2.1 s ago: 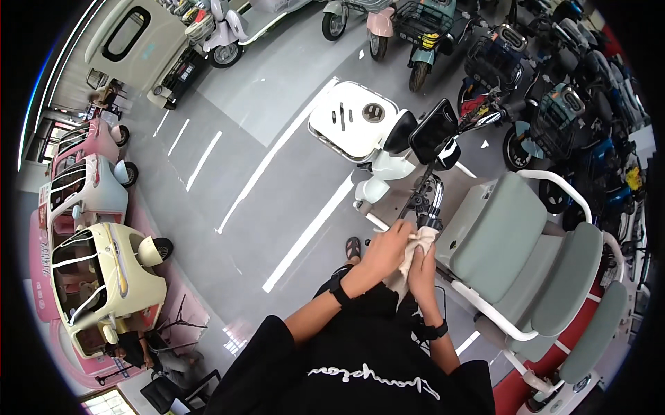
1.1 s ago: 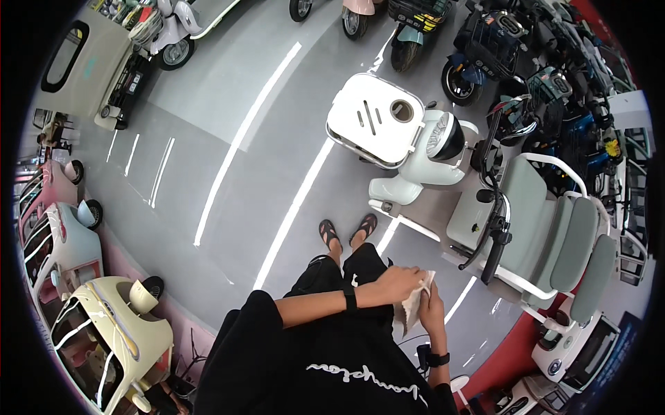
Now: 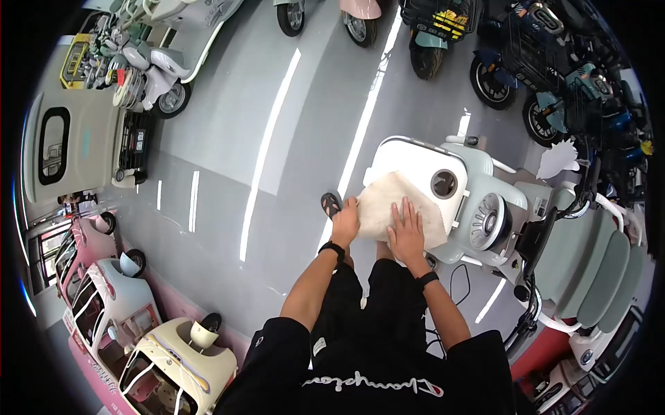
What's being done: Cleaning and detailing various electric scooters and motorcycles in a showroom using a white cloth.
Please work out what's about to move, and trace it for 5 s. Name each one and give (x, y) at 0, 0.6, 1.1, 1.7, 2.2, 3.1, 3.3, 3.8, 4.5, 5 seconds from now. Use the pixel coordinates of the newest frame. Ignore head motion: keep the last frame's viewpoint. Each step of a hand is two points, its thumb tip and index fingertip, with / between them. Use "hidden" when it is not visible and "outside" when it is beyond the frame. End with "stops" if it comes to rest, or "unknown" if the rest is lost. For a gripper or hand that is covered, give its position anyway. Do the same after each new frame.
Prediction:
cream-white cleaning cloth: (396, 206) (407, 196) (415, 183) (408, 202) (419, 180) (420, 172) (414, 187) (411, 184) (399, 209) (402, 173)
left hand: (353, 210)/(354, 199) (393, 211)/(402, 190) (406, 188)/(417, 167) (393, 214)/(406, 193) (416, 178)/(425, 157) (415, 167)/(424, 146) (409, 190)/(417, 167) (400, 190)/(412, 170) (384, 221)/(394, 200) (377, 181)/(373, 162)
right hand: (392, 225)/(397, 202) (397, 210)/(414, 196) (410, 188)/(427, 173) (398, 216)/(412, 199) (418, 180)/(431, 163) (418, 171)/(431, 153) (413, 193)/(426, 175) (404, 195)/(416, 176) (389, 228)/(402, 212) (385, 186)/(389, 165)

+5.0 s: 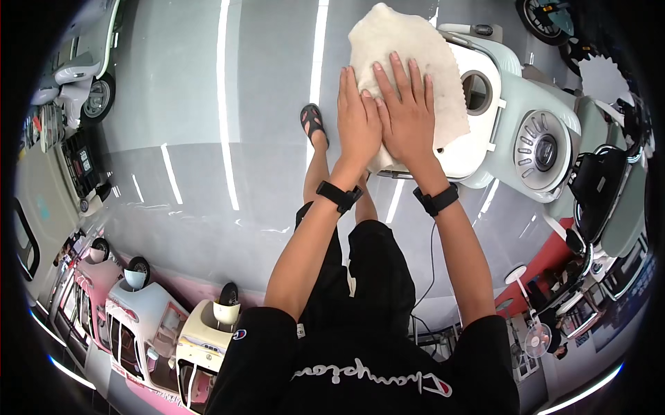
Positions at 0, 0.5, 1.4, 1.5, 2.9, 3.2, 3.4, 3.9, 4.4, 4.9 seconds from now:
cream-white cleaning cloth: (405, 81) (515, 132) (582, 190) (578, 190) (555, 156) (501, 158) (481, 179) (481, 168) (321, 143) (299, 186)
white slotted basket lid: (428, 109) (506, 129) (560, 158) (558, 156) (564, 166) (569, 166) (569, 166) (569, 166) (476, 129) (429, 105)
left hand: (369, 98)/(355, 72) (482, 189)/(492, 139) (551, 238)/(562, 198) (547, 235)/(561, 198) (580, 185)/(589, 147) (495, 195)/(497, 175) (483, 210)/(488, 194) (478, 177)/(478, 162) (322, 182)/(327, 168) (308, 201)/(306, 185)
right hand: (383, 104)/(382, 71) (465, 196)/(517, 171) (555, 234)/(573, 219) (553, 233)/(569, 215) (537, 198)/(545, 187) (497, 196)/(503, 172) (472, 221)/(487, 199) (537, 282)/(557, 252) (414, 186)/(453, 129) (363, 146)/(368, 108)

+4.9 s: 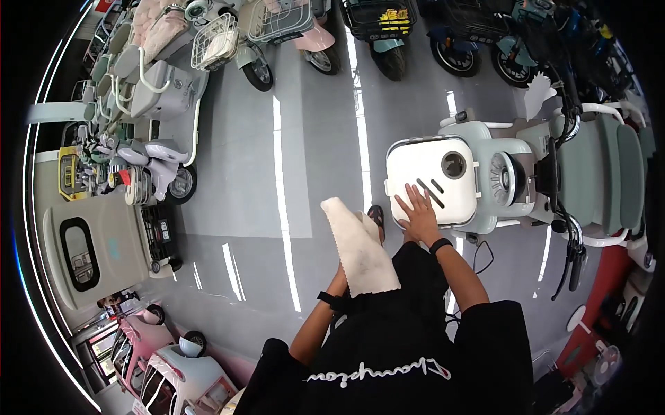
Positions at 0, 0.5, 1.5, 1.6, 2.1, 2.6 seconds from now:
cream-white cleaning cloth: (359, 249) (413, 190) (444, 189) (448, 190) (438, 201) (429, 165)
left hand: (365, 257)/(364, 249) (409, 215)/(404, 202) (442, 215)/(435, 193) (441, 213)/(434, 190) (427, 220)/(418, 200) (413, 180)/(406, 168)
right hand: (398, 221)/(396, 194) (412, 222)/(422, 196) (459, 201)/(467, 178) (446, 206)/(451, 183) (429, 217)/(435, 196) (414, 179)/(421, 158)

